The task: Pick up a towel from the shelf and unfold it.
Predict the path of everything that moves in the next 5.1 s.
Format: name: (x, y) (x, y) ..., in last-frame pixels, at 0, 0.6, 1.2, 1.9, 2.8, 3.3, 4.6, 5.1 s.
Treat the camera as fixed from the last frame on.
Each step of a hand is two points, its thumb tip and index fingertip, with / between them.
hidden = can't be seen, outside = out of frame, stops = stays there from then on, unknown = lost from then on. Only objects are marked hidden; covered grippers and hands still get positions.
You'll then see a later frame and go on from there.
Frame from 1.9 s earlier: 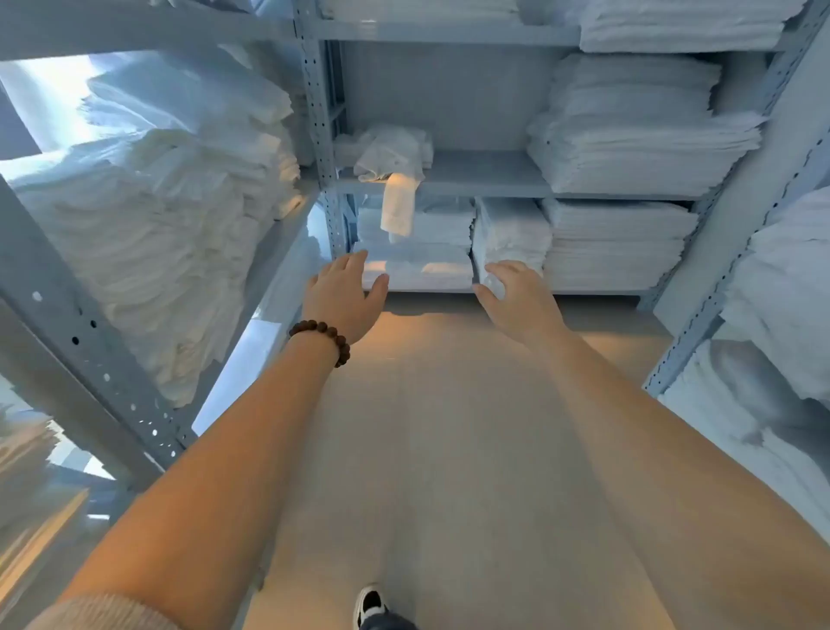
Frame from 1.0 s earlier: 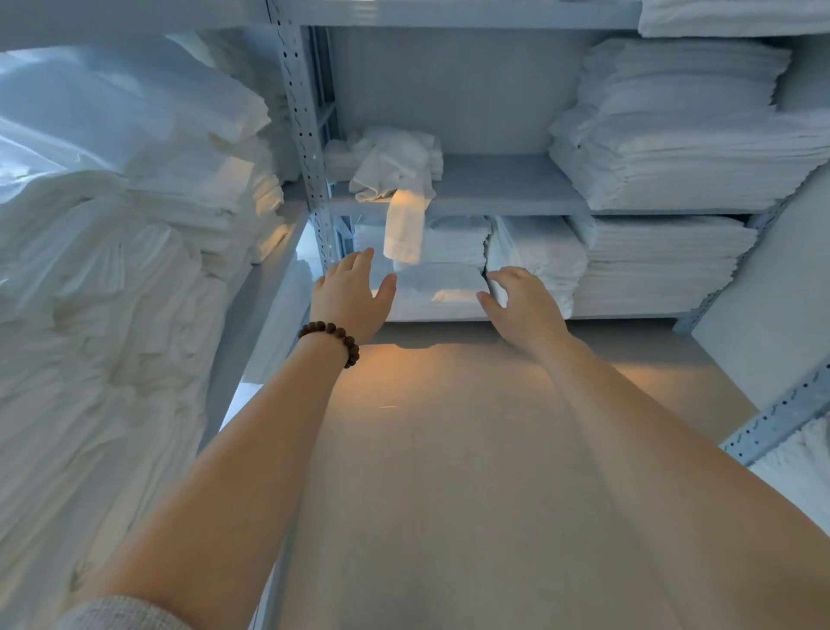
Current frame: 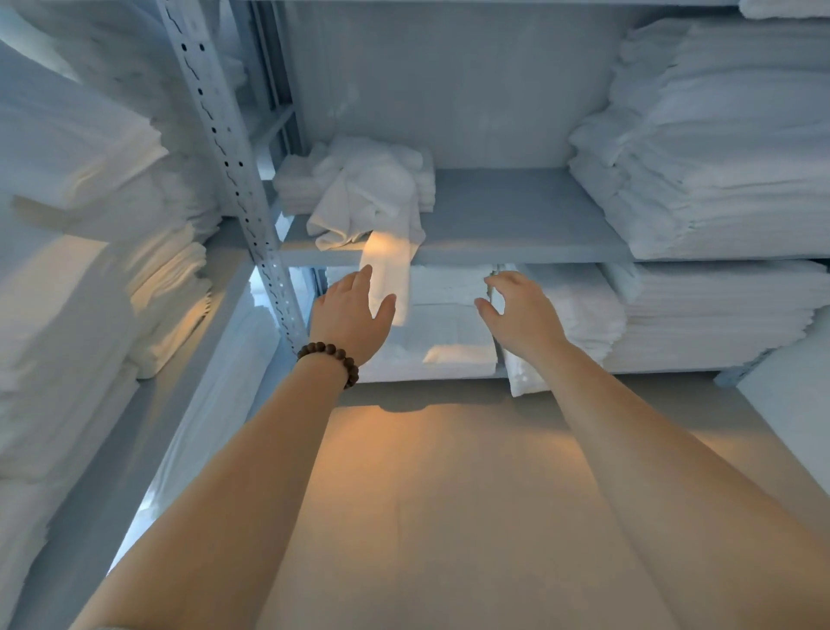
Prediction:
white towel: (376, 195) (376, 195) (376, 195) (376, 195) (386, 188) (394, 167) (539, 184) (527, 190)
left hand: (390, 295)/(367, 267) (388, 226)/(372, 209) (365, 168)/(353, 156) (384, 152)/(372, 144) (371, 158)/(373, 158) (377, 122)/(379, 122) (528, 135)/(530, 139) (522, 147)/(525, 147)
right hand: (479, 298)/(486, 279) (438, 234)/(444, 221) (400, 176)/(405, 168) (412, 160)/(414, 153) (394, 153)/(395, 160) (421, 124)/(418, 129) (585, 139)/(582, 145) (533, 149)/(535, 153)

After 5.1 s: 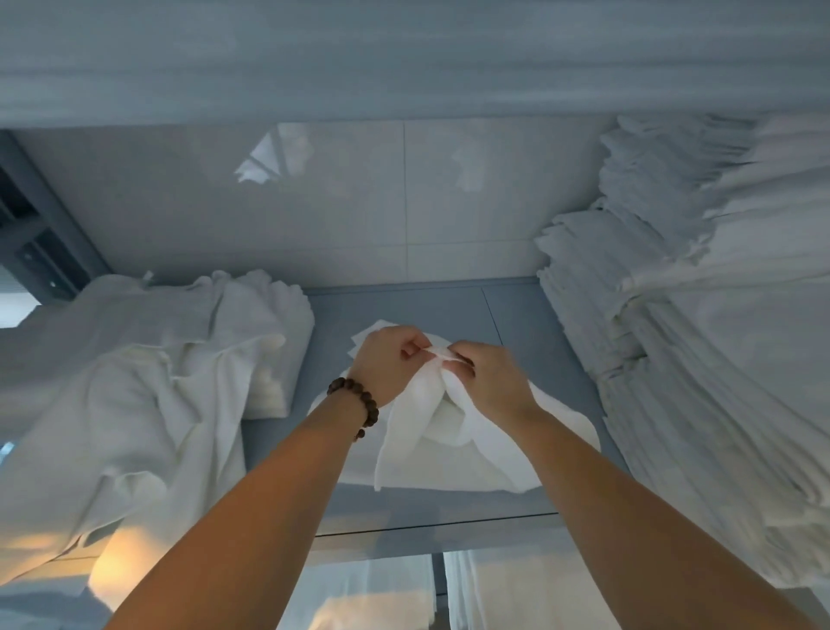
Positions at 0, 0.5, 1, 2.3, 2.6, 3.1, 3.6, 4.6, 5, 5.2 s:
white towel: (444, 426) (436, 422) (422, 431) (421, 441) (417, 429) (406, 422) (401, 433) (430, 567) outside (373, 610)
left hand: (424, 352)/(429, 351) (387, 409)/(387, 398) (357, 374)/(370, 375) (407, 355)/(401, 357) (392, 328)/(387, 328) (330, 322)/(326, 320) (303, 324)/(300, 326) (196, 480)/(188, 487) (3, 546)/(10, 552) (12, 517)/(17, 517)
right hand: (445, 359)/(452, 367) (480, 332)/(480, 341) (452, 418)/(463, 409) (413, 362)/(415, 363) (440, 370)/(445, 370) (468, 389)/(474, 395) (503, 447)/(516, 451) (685, 604)/(662, 587) (724, 615)/(718, 607) (739, 556)/(737, 556)

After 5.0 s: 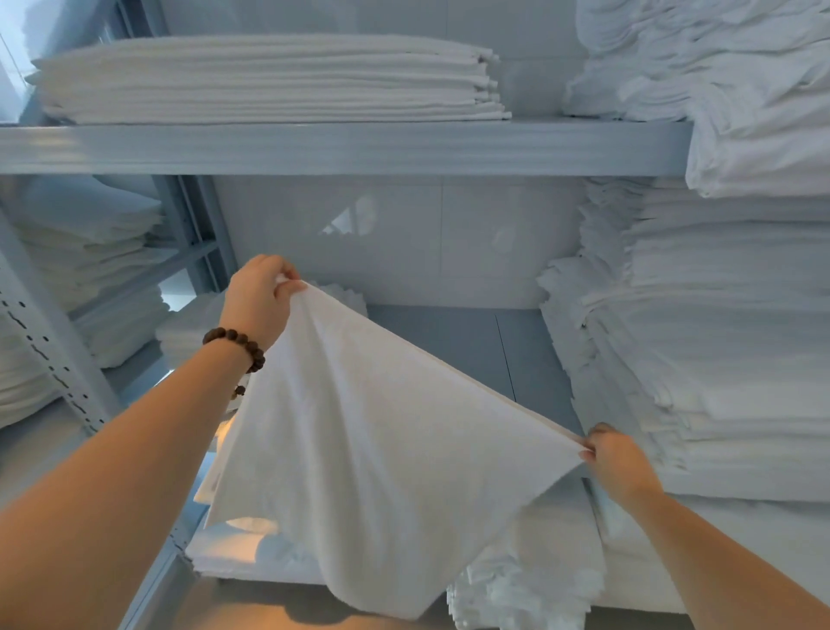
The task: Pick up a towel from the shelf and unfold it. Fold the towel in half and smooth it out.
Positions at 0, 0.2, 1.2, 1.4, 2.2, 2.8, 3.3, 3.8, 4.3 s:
white towel: (383, 448) (386, 437) (459, 438) (470, 437) (443, 402) (407, 398) (428, 408) (444, 409) (432, 365)
left hand: (295, 276)/(294, 280) (281, 288)/(278, 293) (422, 343)/(427, 336) (459, 336)/(466, 332) (424, 313)/(442, 309) (355, 310)/(361, 307) (355, 358)/(360, 352) (370, 350)/(376, 345) (373, 295)/(384, 302)
right hand: (585, 448)/(588, 452) (593, 412)/(595, 416) (502, 340)/(502, 336) (469, 336)/(471, 329) (472, 358)/(470, 342) (474, 354)/(473, 353) (489, 343)/(494, 344) (506, 347)/(505, 341) (499, 302)/(488, 306)

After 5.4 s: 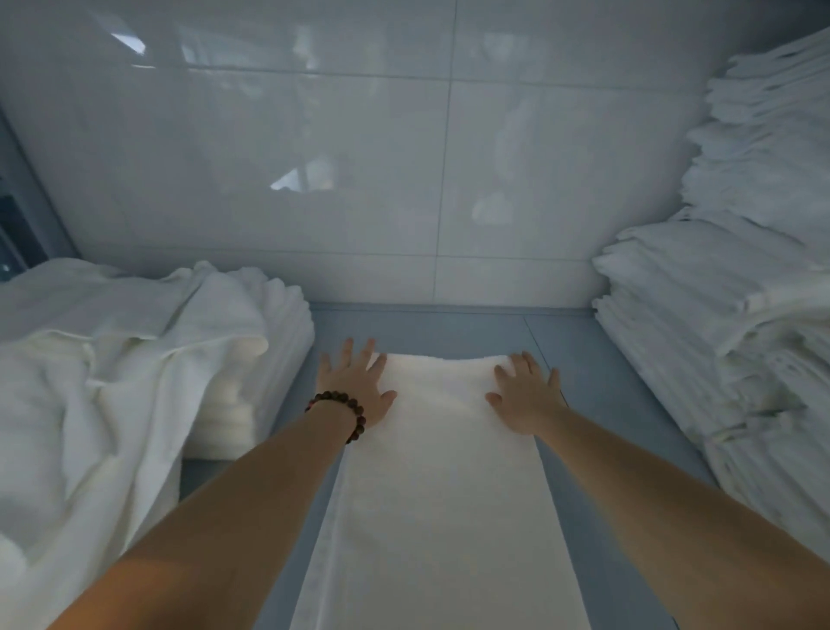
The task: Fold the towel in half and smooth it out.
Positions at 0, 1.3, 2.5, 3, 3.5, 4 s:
white towel: (441, 494) (446, 461) (443, 446) (451, 459) (454, 460) (441, 459)
left hand: (393, 386)/(382, 348) (437, 454)/(425, 412) (364, 606)/(412, 543) (321, 615)/(398, 540) (416, 554)/(425, 523) (373, 517)/(379, 478)
right hand: (490, 386)/(500, 364) (453, 438)/(466, 401) (595, 617)/(533, 539) outside/(512, 567) (483, 625)/(477, 541) (453, 535)/(459, 475)

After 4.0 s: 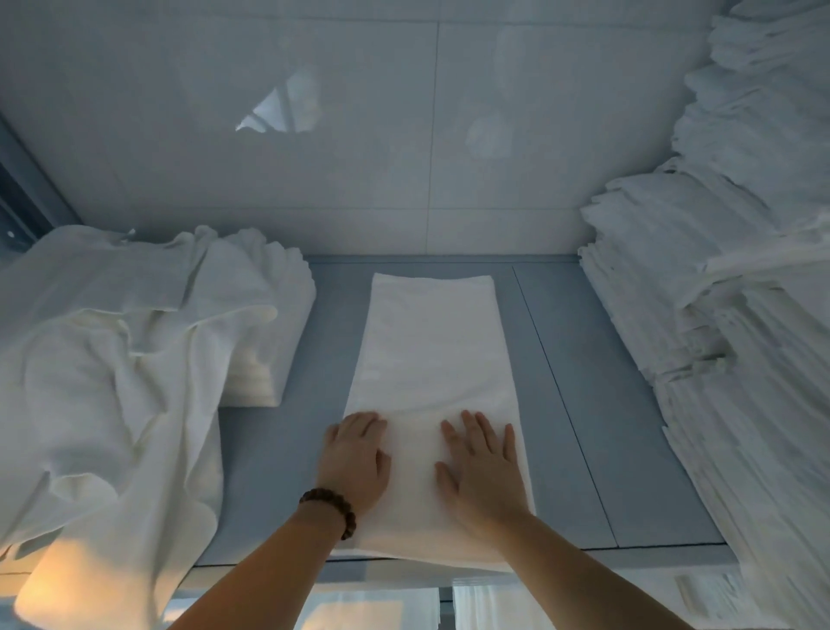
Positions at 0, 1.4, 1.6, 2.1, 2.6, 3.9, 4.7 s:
white towel: (432, 403) (436, 446) (435, 430) (434, 416) (432, 405) (433, 418) (429, 390)
left hand: (378, 448)/(381, 418) (371, 431)/(382, 400) (430, 427)/(433, 390) (442, 393)/(434, 359) (406, 360)/(393, 331) (395, 423)/(386, 385) (429, 400)/(424, 367)
right hand: (440, 460)/(447, 415) (434, 519)/(431, 465) (445, 461)/(440, 434) (444, 389)/(440, 357) (438, 359)/(440, 332) (466, 425)/(477, 389) (438, 400)/(440, 366)

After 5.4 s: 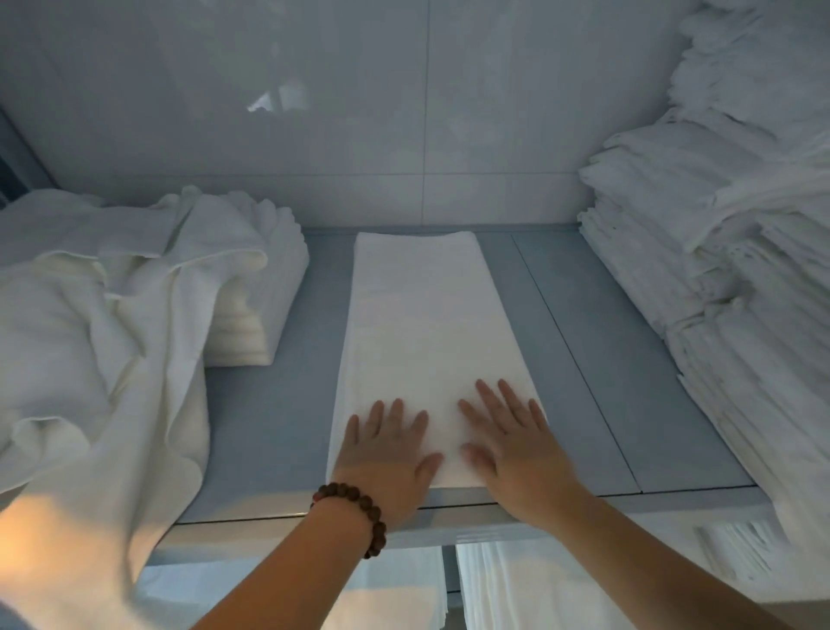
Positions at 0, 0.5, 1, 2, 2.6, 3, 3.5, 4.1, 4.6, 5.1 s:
white towel: (431, 353) (438, 376) (446, 429) outside (465, 511) (456, 451) (452, 456) (450, 456) (503, 432) (588, 397)
left hand: (437, 446)/(422, 396) (407, 522)/(423, 442) (347, 607)/(430, 523) outside (325, 420)/(323, 402) (361, 350)/(363, 338) (433, 385)/(431, 357) (417, 437)/(399, 392) (488, 443)/(465, 394) (576, 396)/(551, 356)
right hand: (464, 440)/(465, 390) (491, 522)/(463, 442) (576, 588)/(500, 514) outside (612, 387)/(603, 373) (541, 342)/(536, 342) (461, 382)/(451, 354) (474, 417)/(473, 375) (513, 429)/(512, 386) (603, 388)/(597, 355)

